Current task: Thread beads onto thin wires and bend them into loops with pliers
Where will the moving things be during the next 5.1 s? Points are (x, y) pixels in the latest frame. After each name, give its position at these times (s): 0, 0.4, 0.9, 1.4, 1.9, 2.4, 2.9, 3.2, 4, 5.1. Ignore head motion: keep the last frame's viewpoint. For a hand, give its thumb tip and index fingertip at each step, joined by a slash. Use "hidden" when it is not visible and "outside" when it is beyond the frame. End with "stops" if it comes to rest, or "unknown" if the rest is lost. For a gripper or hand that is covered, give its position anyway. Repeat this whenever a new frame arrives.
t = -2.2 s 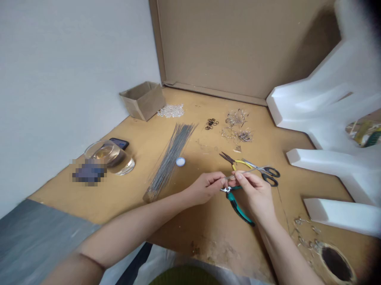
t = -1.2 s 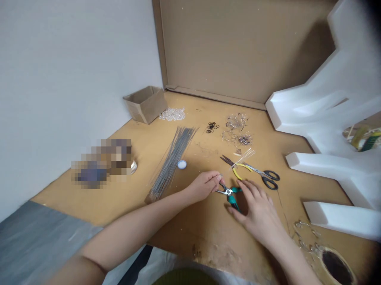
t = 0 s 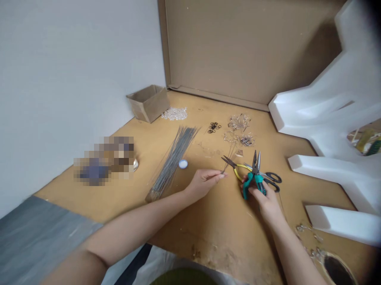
green-handled needle-nose pliers: (255, 177) (255, 180) (241, 188) (234, 188) stops
small bunch of thin silver wires: (226, 166) (224, 161) (227, 164) (229, 174) (225, 179) stops
left hand: (223, 177)/(227, 176) (224, 175)/(227, 177) (223, 179)/(229, 177) (225, 187)/(232, 188) (226, 187)/(232, 188) (225, 188)/(233, 189) (226, 189)/(232, 189) (226, 188)/(231, 191) (225, 190)/(232, 191) (224, 186)/(226, 193)
right hand: (249, 187)/(245, 178) (251, 194)/(244, 179) (252, 206)/(237, 192) (247, 204)/(236, 199) (244, 202)/(234, 196) (245, 203)/(236, 200) (238, 203)/(232, 197) (235, 202)/(230, 197) (232, 196)/(234, 201) (229, 195)/(230, 198)

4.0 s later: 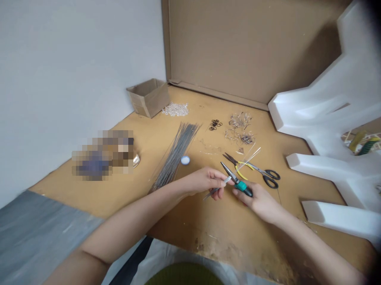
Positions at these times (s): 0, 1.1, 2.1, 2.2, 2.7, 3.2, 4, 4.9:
green-handled needle-nose pliers: (240, 184) (235, 186) (240, 186) (241, 188) (237, 207) (235, 209) (257, 196) (257, 196)
small bunch of thin silver wires: (232, 176) (228, 177) (216, 175) (212, 170) (215, 177) (227, 180) (229, 180) (226, 177)
left hand: (230, 185)/(235, 187) (227, 182)/(229, 189) (225, 168)/(227, 175) (222, 164)/(223, 170) (228, 169)/(227, 175) (235, 166)/(232, 175) (237, 175)/(239, 184) (229, 171)/(235, 177)
right hand: (235, 191)/(236, 196) (232, 191)/(232, 194) (234, 194)/(238, 198) (234, 196)/(237, 199) (233, 214)/(234, 217) (234, 218)/(231, 211) (224, 189)/(224, 194) (218, 186)/(217, 188)

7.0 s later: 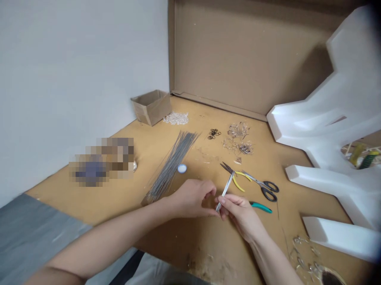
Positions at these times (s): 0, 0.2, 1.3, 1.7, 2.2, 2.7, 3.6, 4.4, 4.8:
green-handled needle-nose pliers: (252, 206) (252, 206) (252, 206) (252, 206) (241, 217) (226, 199) (234, 188) (262, 174) (261, 174)
small bunch of thin silver wires: (225, 191) (225, 192) (215, 193) (208, 188) (208, 187) (209, 183) (221, 181) (237, 166) (236, 166)
left hand: (221, 217)/(211, 199) (218, 218)/(216, 194) (220, 191)/(224, 202) (215, 183)/(215, 192) (213, 186)/(216, 193) (211, 186)/(219, 192) (220, 185)/(232, 188) (237, 169)/(247, 172) (236, 169)/(249, 172)
right hand: (219, 199)/(214, 203) (218, 199)/(215, 208) (210, 204)/(207, 214) (242, 226)/(242, 194) (253, 223)/(246, 207) (233, 212)/(220, 199) (236, 201)/(225, 195) (248, 186)/(237, 176) (247, 186)/(239, 181)

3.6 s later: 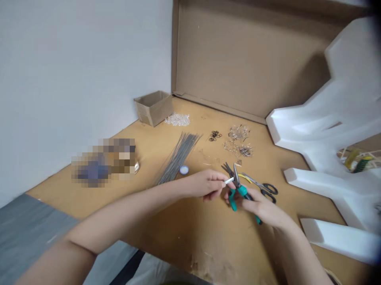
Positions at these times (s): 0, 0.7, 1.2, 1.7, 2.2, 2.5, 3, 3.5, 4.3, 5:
green-handled needle-nose pliers: (239, 192) (277, 178) (274, 178) (277, 177) (278, 177) (272, 176) (265, 174) (275, 176) (263, 174) (266, 179)
small bunch of thin silver wires: (224, 184) (240, 170) (239, 170) (240, 168) (241, 168) (239, 167) (238, 166) (237, 169) (234, 167) (240, 167)
left hand: (223, 189)/(235, 192) (240, 173)/(249, 176) (239, 173)/(251, 176) (242, 171)/(253, 175) (242, 171)/(251, 176) (239, 171)/(250, 176) (242, 168)/(244, 176) (249, 169)/(246, 178) (244, 168)/(243, 176) (248, 169)/(245, 178)
right hand: (238, 204)/(227, 198) (250, 189)/(238, 180) (249, 189)/(241, 184) (249, 188)/(241, 182) (249, 189)/(241, 181) (245, 185)/(242, 184) (246, 181)/(244, 178) (251, 184)/(244, 176) (244, 180)/(239, 176) (249, 186)/(242, 180)

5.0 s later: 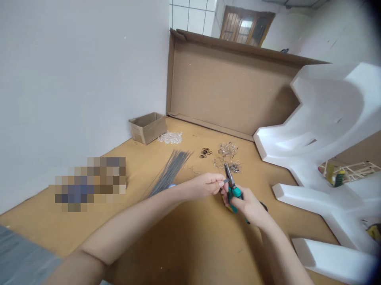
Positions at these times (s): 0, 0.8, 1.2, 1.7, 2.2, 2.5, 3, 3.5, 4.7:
left hand: (228, 183)/(227, 193) (225, 183)/(226, 193) (222, 183)/(224, 194) (221, 182)/(224, 190) (222, 182)/(224, 190) (223, 182)/(225, 191) (224, 185)/(224, 194) (220, 184)/(221, 192) (227, 182)/(228, 183)
right hand: (232, 201)/(226, 196) (232, 202)/(226, 199) (229, 199)/(226, 202) (226, 194)/(223, 192) (229, 194)/(229, 193) (230, 197)/(228, 196) (229, 199)/(226, 198) (226, 194)/(224, 192) (227, 194)/(227, 193)

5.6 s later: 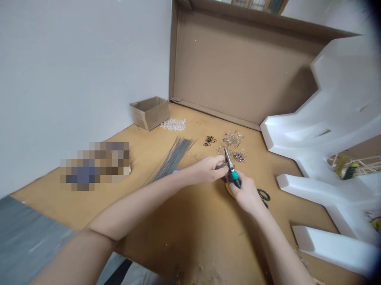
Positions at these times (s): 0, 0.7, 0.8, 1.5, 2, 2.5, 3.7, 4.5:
green-handled needle-nose pliers: (233, 174) (235, 176) (235, 176) (235, 176) (235, 175) (231, 174) (225, 184) (234, 188)
small bunch of thin silver wires: (222, 166) (224, 165) (224, 165) (221, 165) (220, 164) (211, 173) (208, 181) (210, 185)
left hand: (230, 170)/(232, 171) (229, 167)/(230, 176) (228, 167)/(230, 176) (226, 167)/(229, 175) (227, 167)/(228, 175) (220, 174)/(224, 179) (216, 183)/(219, 189) (221, 181)/(226, 188)
right hand: (232, 183)/(228, 181) (232, 188)/(224, 178) (234, 187)/(226, 179) (231, 185)/(227, 179) (232, 185)/(230, 180) (234, 180)/(235, 174) (228, 191)/(226, 181) (234, 201)/(227, 195)

